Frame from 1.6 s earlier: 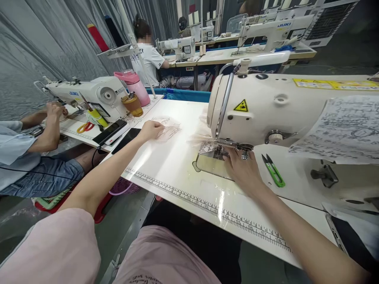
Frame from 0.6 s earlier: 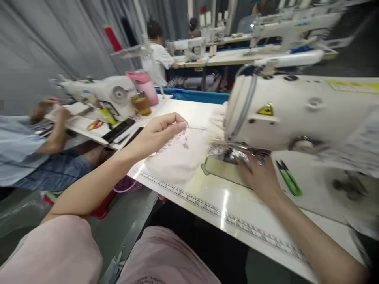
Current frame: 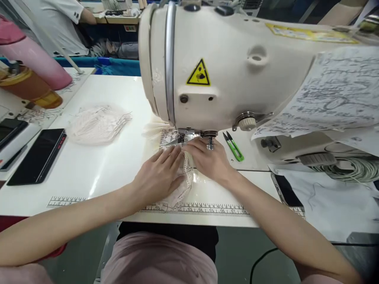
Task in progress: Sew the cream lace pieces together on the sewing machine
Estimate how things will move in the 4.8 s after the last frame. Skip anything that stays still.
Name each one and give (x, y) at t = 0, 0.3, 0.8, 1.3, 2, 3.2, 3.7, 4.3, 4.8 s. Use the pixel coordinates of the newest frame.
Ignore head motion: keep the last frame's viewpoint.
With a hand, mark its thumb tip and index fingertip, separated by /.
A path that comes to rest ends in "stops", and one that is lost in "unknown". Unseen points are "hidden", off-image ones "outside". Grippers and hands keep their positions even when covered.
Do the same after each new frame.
cream lace piece: (176, 177) (174, 170) (172, 167) (173, 167) (168, 157) (168, 146) (168, 145) (167, 142) (162, 141)
left hand: (185, 175)/(185, 154) (180, 167)/(183, 143) (180, 166)/(183, 143) (180, 164)/(182, 142) (163, 193)/(171, 192) (172, 163)/(177, 161) (173, 162)/(177, 160) (173, 160)/(179, 157) (165, 155)/(172, 151)
right hand: (198, 148)/(185, 148) (189, 149)/(181, 141) (191, 148)/(181, 141) (191, 151)/(182, 142) (197, 158)/(188, 165) (186, 160)/(180, 160) (186, 160)/(180, 159) (186, 157)/(181, 157) (183, 157)/(173, 157)

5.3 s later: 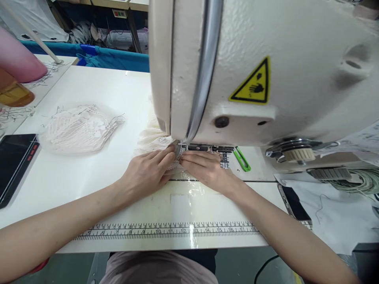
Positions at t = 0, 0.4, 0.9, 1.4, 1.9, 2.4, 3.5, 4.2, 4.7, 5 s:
cream lace piece: (160, 148) (163, 148) (163, 146) (162, 146) (160, 144) (160, 143) (162, 143) (161, 143) (160, 142) (159, 140)
left hand: (169, 165)/(176, 156) (175, 168)/(183, 156) (177, 168)/(183, 153) (167, 168)/(179, 157) (170, 165)/(177, 155) (171, 165)/(176, 155) (175, 167)/(179, 154) (169, 168)/(180, 156) (171, 164)/(179, 155) (172, 164)/(177, 154)
right hand: (188, 165)/(180, 166) (190, 162)/(183, 160) (193, 160)/(185, 156) (191, 160)/(182, 158) (185, 163)/(180, 163) (186, 164)/(179, 166) (192, 161)/(186, 160) (191, 161)/(182, 160) (189, 162)/(180, 162) (187, 163)/(180, 163)

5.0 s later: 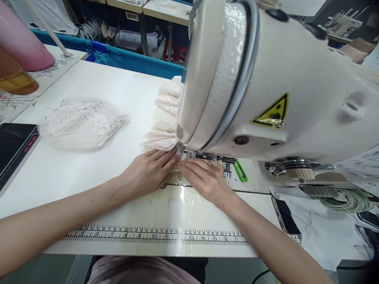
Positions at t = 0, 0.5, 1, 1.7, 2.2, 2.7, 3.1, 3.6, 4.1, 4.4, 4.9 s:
cream lace piece: (163, 144) (164, 143) (164, 143) (163, 142) (162, 142) (162, 142) (162, 139) (162, 133) (169, 129) (173, 126) hidden
cream lace piece: hidden hidden hidden hidden hidden hidden hidden hidden (75, 122) (85, 124) (176, 184)
left hand: (174, 168)/(179, 159) (174, 168)/(178, 158) (175, 169)/(182, 159) (175, 169)/(184, 159) (177, 169)/(182, 159) (178, 167)/(182, 157) (177, 167)/(182, 155) (178, 160)/(179, 149) unknown
right hand: (189, 168)/(182, 168) (191, 166)/(183, 166) (192, 164)/(184, 162) (191, 165)/(185, 160) (185, 173)/(183, 162) (183, 172)/(183, 157) (188, 167)/(186, 158) (197, 162)/(191, 159) (197, 163)/(196, 163) (197, 163)/(194, 160) (199, 160)/(194, 154)

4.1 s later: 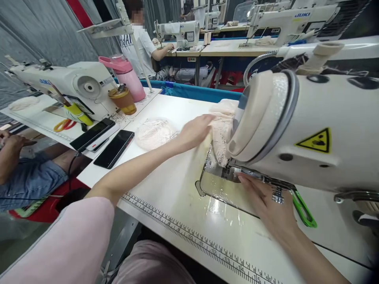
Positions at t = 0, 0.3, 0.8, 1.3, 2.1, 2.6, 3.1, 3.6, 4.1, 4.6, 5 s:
cream lace piece: (156, 133) (161, 134) (221, 190) (215, 210) (215, 189) (215, 187) (215, 182) (220, 178) (216, 172) (219, 174) (220, 175)
right hand: (241, 182)/(239, 182) (240, 181)/(237, 179) (243, 179)/(237, 173) (242, 190)/(229, 187) (243, 191)/(227, 179) (243, 189)/(228, 179) (244, 189)/(227, 183) (232, 189)/(224, 187) (234, 189)/(225, 188) (233, 188)/(222, 189) (231, 187)/(221, 189)

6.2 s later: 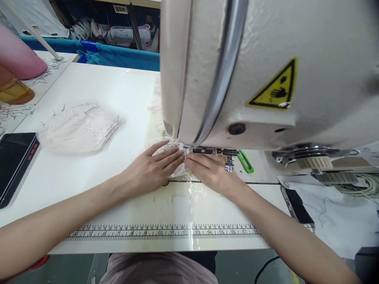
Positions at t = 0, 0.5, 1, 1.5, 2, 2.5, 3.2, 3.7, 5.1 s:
cream lace piece: (172, 157) (173, 154) (169, 150) (169, 148) (169, 142) (168, 142) (169, 150) (168, 150) (171, 156)
left hand: (172, 169)/(185, 159) (168, 164)/(182, 157) (174, 168)/(180, 154) (176, 168)/(180, 155) (178, 165)/(182, 153) (173, 163)/(176, 162) (170, 166)/(167, 169) (171, 171)/(163, 177) (173, 173)/(185, 156)
right hand: (193, 163)/(185, 163) (190, 165)/(181, 165) (194, 162)/(186, 164) (193, 163)/(184, 161) (196, 160)/(184, 153) (193, 163)/(179, 157) (188, 172)/(181, 171) (184, 177)/(182, 180) (188, 174)/(181, 179)

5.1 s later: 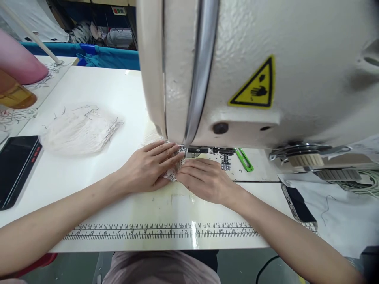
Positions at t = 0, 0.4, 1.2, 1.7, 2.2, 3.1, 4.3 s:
cream lace piece: (169, 156) (171, 157) (167, 145) (163, 145) (162, 142) (162, 137) (161, 135)
left hand: (171, 173)/(184, 155) (172, 173)/(184, 155) (174, 174)/(185, 163) (171, 166)/(176, 159) (170, 163)/(178, 154) (174, 164)/(181, 154) (173, 162)/(179, 151)
right hand: (186, 173)/(179, 178) (190, 171)/(185, 176) (194, 165)/(188, 166) (191, 165)/(182, 168) (190, 163)/(182, 163) (194, 157)/(187, 150) (187, 166)/(182, 154)

